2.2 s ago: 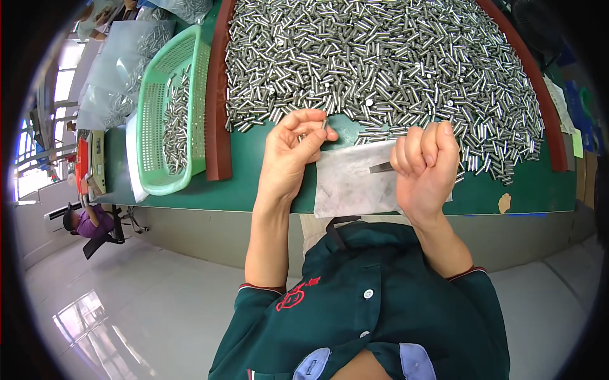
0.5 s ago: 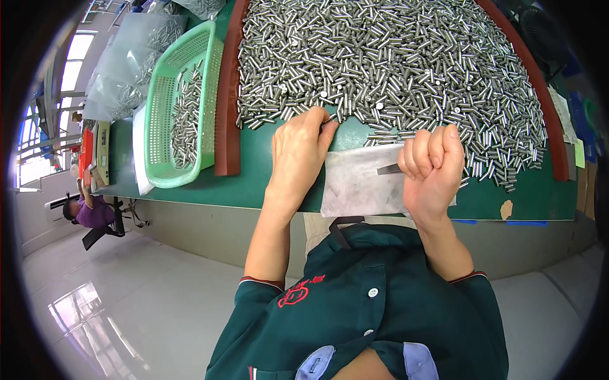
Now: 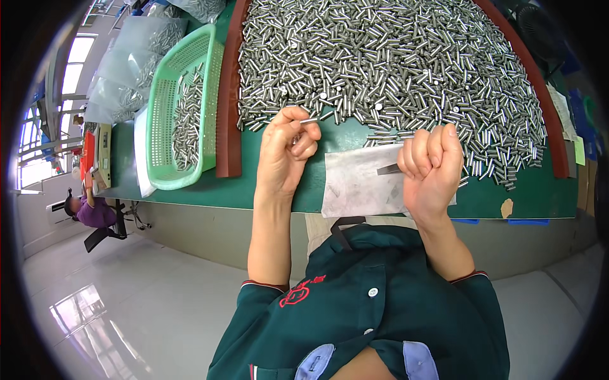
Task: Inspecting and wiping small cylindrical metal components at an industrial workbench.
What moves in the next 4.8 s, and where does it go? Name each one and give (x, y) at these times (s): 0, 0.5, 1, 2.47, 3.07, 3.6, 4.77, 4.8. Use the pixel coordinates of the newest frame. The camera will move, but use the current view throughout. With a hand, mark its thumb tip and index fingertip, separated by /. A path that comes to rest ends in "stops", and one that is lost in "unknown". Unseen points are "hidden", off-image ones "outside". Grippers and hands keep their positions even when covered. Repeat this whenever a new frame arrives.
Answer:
small steel pin: (309, 121) (320, 120) (321, 122) (371, 175) (370, 175) (369, 174) hidden hidden
left hand: (297, 121)/(302, 118) (313, 122)/(323, 114) (317, 123)/(324, 117) (362, 179)/(357, 180) (363, 180)/(357, 181) (361, 179)/(356, 178) (356, 145)/(346, 141) (355, 146)/(345, 142)
right hand: (447, 125)/(436, 162) (448, 127)/(436, 162) (449, 126)/(435, 162) (447, 128)/(434, 167) (437, 134)/(420, 172) (424, 132)/(414, 170) (440, 127)/(426, 167) unknown

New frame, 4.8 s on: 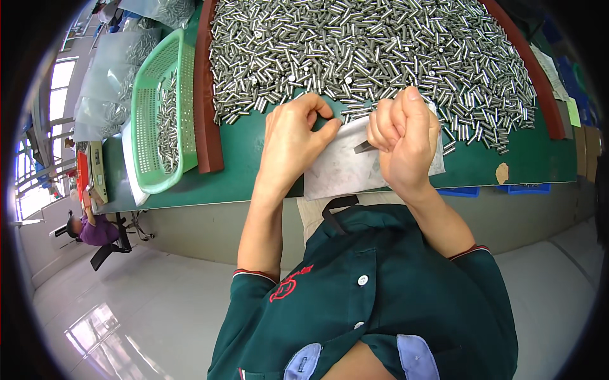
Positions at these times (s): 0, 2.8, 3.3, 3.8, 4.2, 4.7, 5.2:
left hand: (329, 123)/(318, 121) (274, 111)/(289, 98) (307, 124)/(308, 117) (305, 114)/(309, 110) (276, 100)/(283, 102) (316, 118)/(310, 109) (304, 119)/(302, 115)

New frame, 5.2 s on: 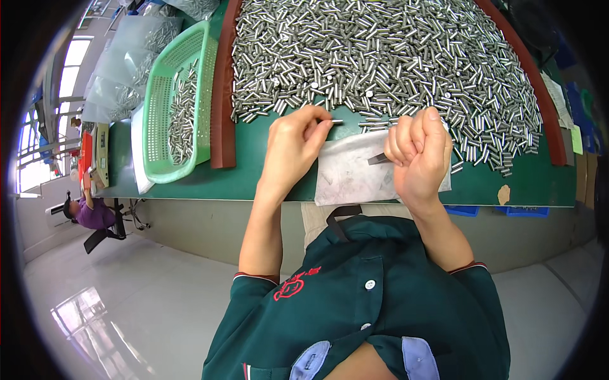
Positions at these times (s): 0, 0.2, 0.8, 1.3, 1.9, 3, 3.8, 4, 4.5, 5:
flat metal scraper blade: (378, 160) (380, 160) (403, 140) (403, 149) (386, 156) (385, 156) (383, 156) (382, 155) (376, 157) (381, 158)
small steel pin: (336, 122) (280, 143) (184, 305) (201, 220) (244, 176) (360, 157) (363, 158) (364, 158) (365, 158) (351, 146)
left hand: (324, 127)/(323, 123) (269, 149)/(274, 149) (181, 314)/(186, 311) (204, 226)/(203, 225) (241, 185)/(241, 172) (359, 161)/(353, 157) (354, 162)/(350, 162) (355, 162)/(350, 162) (355, 161)/(351, 162) (348, 150)/(351, 144)
right hand: (430, 111)/(421, 148) (440, 112)/(429, 146) (444, 92)/(449, 130) (441, 97)/(446, 135) (448, 106)/(439, 146) (445, 114)/(432, 151) unknown

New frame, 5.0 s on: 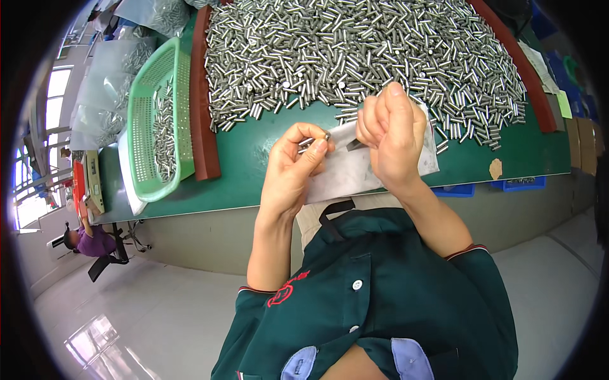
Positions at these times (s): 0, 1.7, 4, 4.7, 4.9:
left hand: (323, 142)/(325, 137) (301, 122)/(309, 117) (274, 105)/(291, 100) (225, 114)/(220, 112) (286, 110)/(277, 110)

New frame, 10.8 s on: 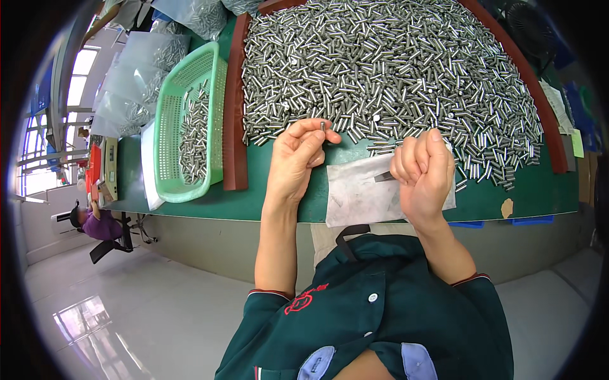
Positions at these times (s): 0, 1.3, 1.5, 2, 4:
left hand: (318, 131)/(324, 125) (331, 137)/(331, 133) (325, 135)/(334, 128) (325, 134)/(338, 130) (327, 135)/(322, 133)

